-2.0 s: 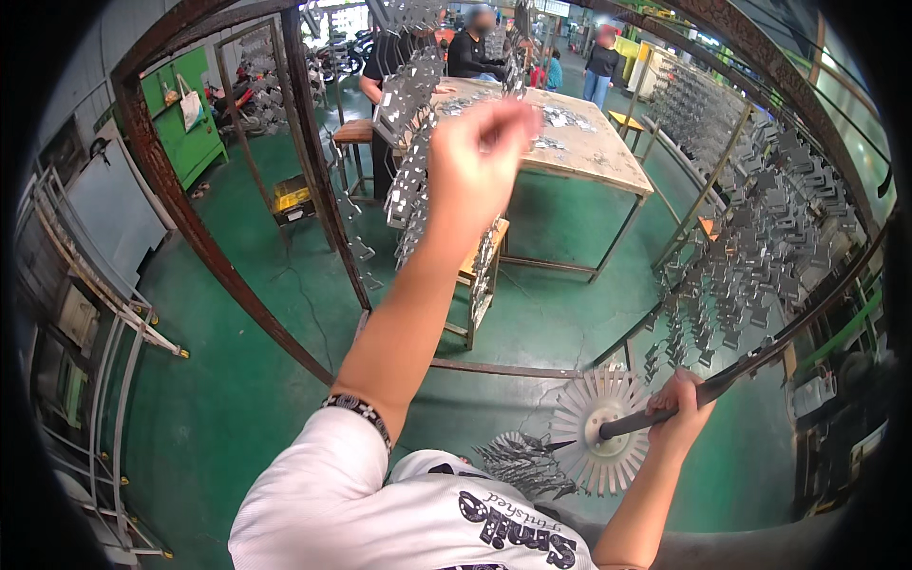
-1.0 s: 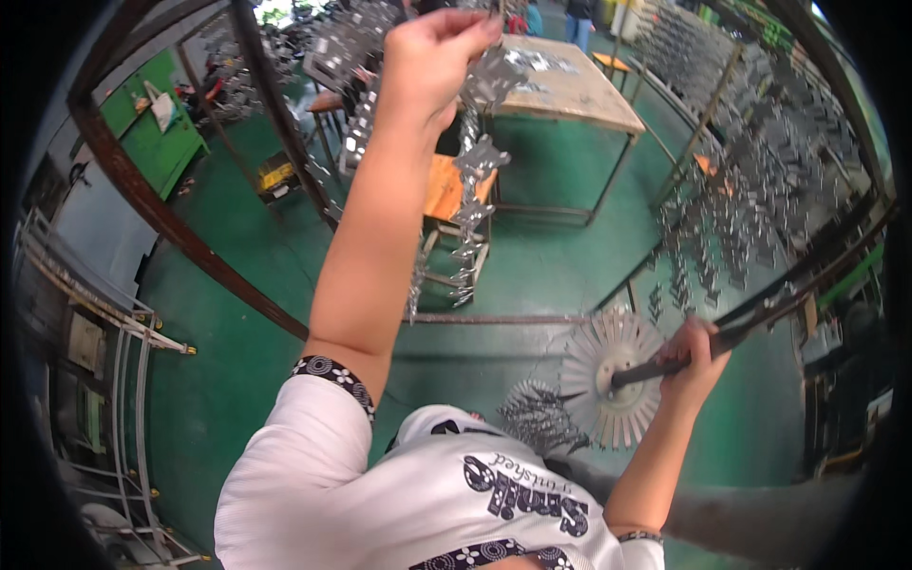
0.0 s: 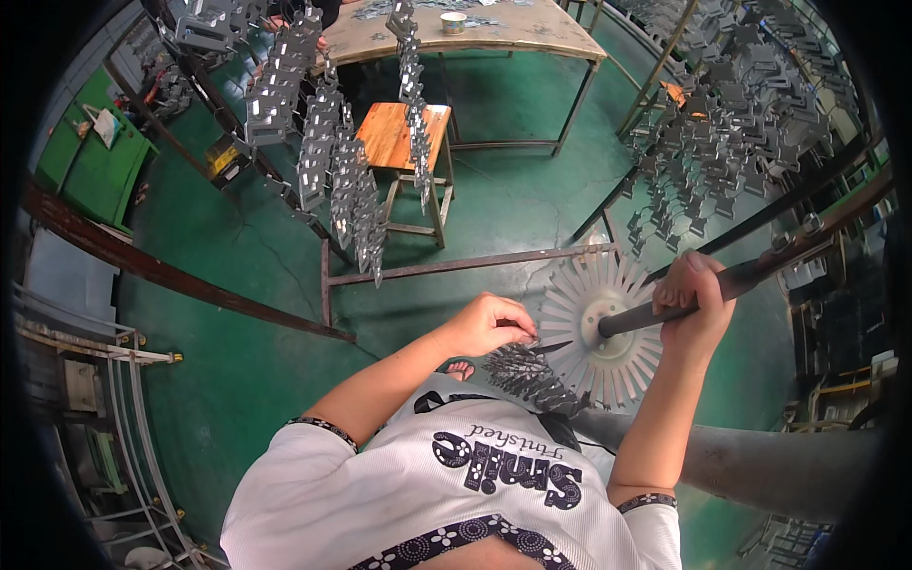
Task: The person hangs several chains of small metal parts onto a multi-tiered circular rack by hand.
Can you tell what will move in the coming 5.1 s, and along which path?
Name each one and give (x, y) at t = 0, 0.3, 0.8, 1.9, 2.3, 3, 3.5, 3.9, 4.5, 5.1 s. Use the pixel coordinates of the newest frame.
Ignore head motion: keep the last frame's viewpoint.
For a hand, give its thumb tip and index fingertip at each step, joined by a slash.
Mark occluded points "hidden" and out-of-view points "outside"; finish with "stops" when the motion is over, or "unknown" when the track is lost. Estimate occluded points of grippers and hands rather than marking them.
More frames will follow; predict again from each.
chain of small metal parts: hidden hidden (399, 39) (466, 246) (506, 328) hidden hidden hidden hidden hidden
chain of small metal parts: hidden hidden hidden hidden hidden hidden (415, 44) (399, 42) (468, 257) (521, 341)
left hand: (523, 337)/(530, 334) (512, 299)/(520, 289) unknown
right hand: (695, 258)/(689, 290) (693, 258)/(688, 271) (685, 260)/(682, 279) (689, 257)/(686, 285) (689, 259)/(687, 297) (678, 262)/(673, 275) (672, 258)/(669, 282) (676, 255)/(671, 285) (692, 252)/(686, 284) (689, 256)/(684, 293)

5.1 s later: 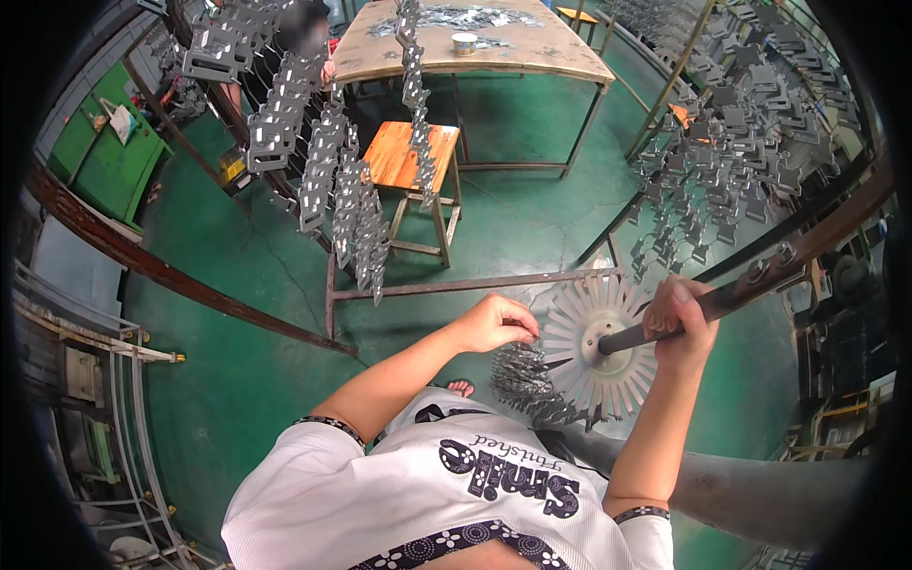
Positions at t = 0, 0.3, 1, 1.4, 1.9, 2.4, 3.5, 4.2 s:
multi-tiered circular rack with pole: (603, 345) (600, 351) (602, 349) (600, 350) (583, 343) (582, 341) (577, 339) (576, 334)
chain of small metal parts: hidden hidden (406, 63) (401, 61) (431, 162) (483, 316) (499, 362) hidden
left hand: (527, 338)/(534, 334) (520, 309)/(525, 303) outside unknown
right hand: (682, 285)/(678, 323) (677, 290)/(674, 319) (667, 292)/(666, 319) (661, 293)/(659, 317) (617, 306)/(629, 324) (626, 314)/(630, 332) (638, 305)/(640, 317) (643, 293)/(641, 312)

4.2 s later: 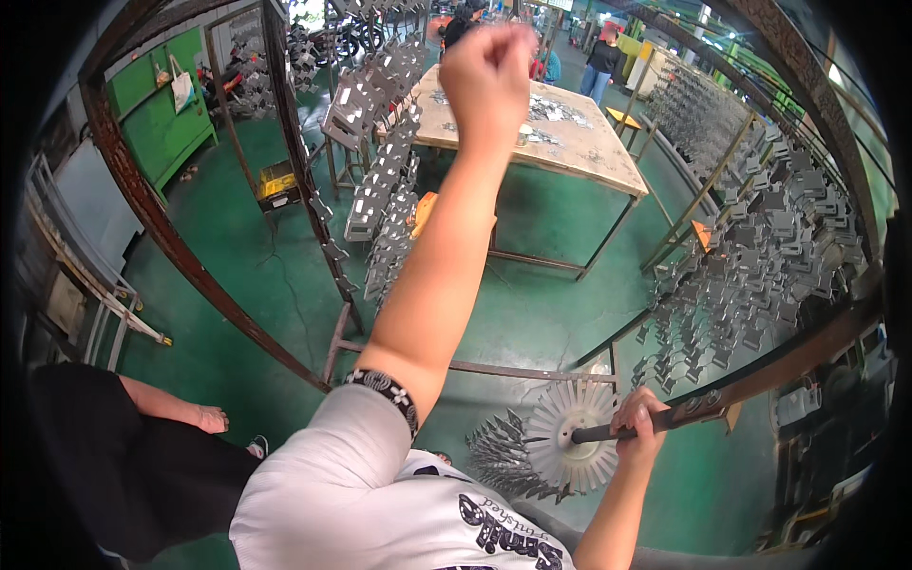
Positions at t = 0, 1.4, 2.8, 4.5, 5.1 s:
multi-tiered circular rack with pole: (576, 436) (586, 428) (586, 430) (594, 441) (596, 451)
chain of small metal parts: hidden (482, 334) (510, 444) hidden hidden
chain of small metal parts: hidden hidden hidden (489, 223) (501, 406)
left hand: (529, 51)/(527, 47) (516, 259)/(514, 250) (522, 416)/(526, 413) (519, 67)/(514, 59) (521, 377)/(525, 373)
right hand: (641, 409)/(635, 425) (669, 384)/(656, 406) (670, 390)/(657, 412) (669, 408)/(656, 425) (681, 422)/(664, 439)

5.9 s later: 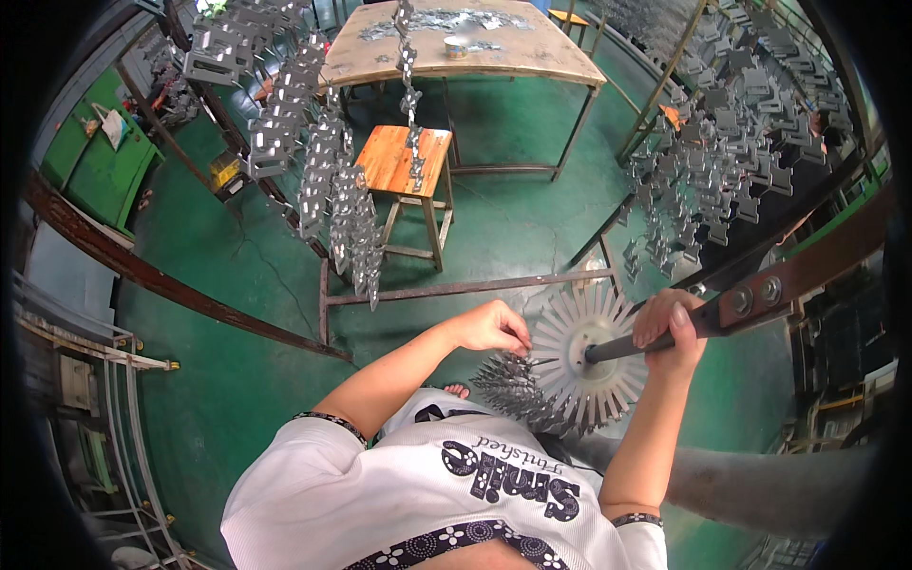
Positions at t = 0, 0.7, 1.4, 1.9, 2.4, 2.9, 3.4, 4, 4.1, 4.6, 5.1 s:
multi-tiered circular rack with pole: (590, 355) (592, 355) (594, 351) (595, 354) (598, 357) (598, 365) (587, 365) (563, 355) (558, 353) (539, 352) (535, 344)
chain of small metal parts: hidden (417, 48) (406, 50) (409, 57) (449, 199) (493, 342) (507, 383) hidden hidden hidden hidden
left hand: (520, 353)/(526, 348) outside outside outside (437, 82)/(435, 75) (502, 318)/(508, 314) (516, 365)/(524, 362) (546, 301)/(551, 283) (592, 313)/(603, 278) (595, 334)/(598, 309) (583, 337)/(582, 312)
right hand: (678, 313)/(665, 330) (662, 316)/(654, 331) (653, 314)/(647, 326) (657, 316)/(653, 327) (677, 320)/(666, 338) (684, 335)/(670, 348) (669, 343)/(657, 353) (616, 341)/(614, 346) (603, 342)/(604, 345) (561, 346)/(567, 303) (549, 333)/(555, 317)

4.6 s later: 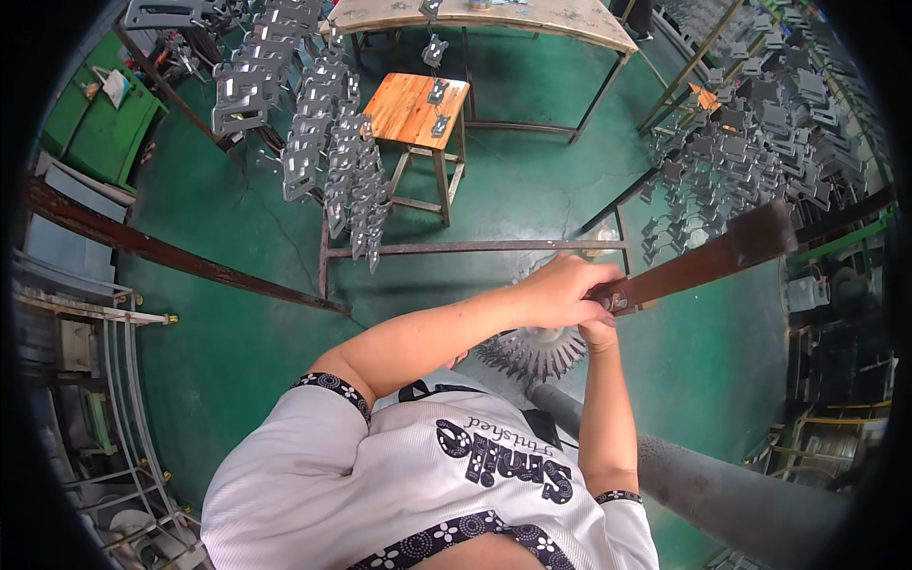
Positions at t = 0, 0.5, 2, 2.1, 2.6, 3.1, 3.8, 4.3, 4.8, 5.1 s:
multi-tiered circular rack with pole: (546, 328) (541, 316) (553, 315) (557, 315) (563, 316) (559, 319) (552, 317) (545, 301) (540, 292) (542, 292)
chain of small metal parts: hidden hidden outside outside outside (438, 81) (478, 255) (490, 323) (501, 336) (502, 337)
left hand: (608, 317)/(615, 290) (594, 316)/(595, 289) unknown
right hand: (569, 323)/(580, 276) (557, 305)/(565, 288) (676, 236)/(654, 250) (673, 238)/(654, 251) (684, 234)/(664, 248) (679, 205)/(665, 223) (703, 182)/(679, 210) (733, 197)/(700, 215) (748, 210)/(712, 225) (748, 212)/(712, 226)

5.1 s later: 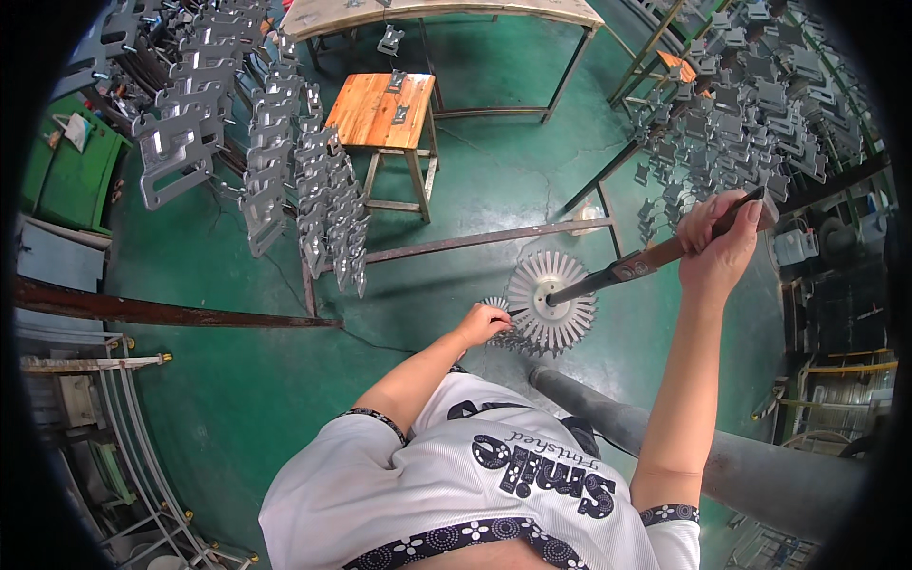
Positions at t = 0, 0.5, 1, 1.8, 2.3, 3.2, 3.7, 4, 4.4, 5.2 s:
multi-tiered circular rack with pole: (550, 299) (558, 310) (568, 319) (575, 323) (580, 339) (571, 338) (566, 326) (556, 318) (547, 315) (546, 339)
chain of small metal parts: (390, 40) (390, 40) (395, 19) outside (381, 33) (463, 221) (483, 312) (493, 330) (498, 338) hidden
left hand: (507, 326)/(509, 322) (468, 105)/(470, 97) unknown
right hand: (758, 199)/(721, 214) (750, 213)/(713, 227) (744, 246)/(705, 245) (739, 234)/(704, 244) (731, 233)/(702, 242) (745, 230)/(714, 235) (757, 233)/(719, 234) (766, 237)/(721, 240) (767, 238)/(722, 240) (736, 229)/(704, 233)

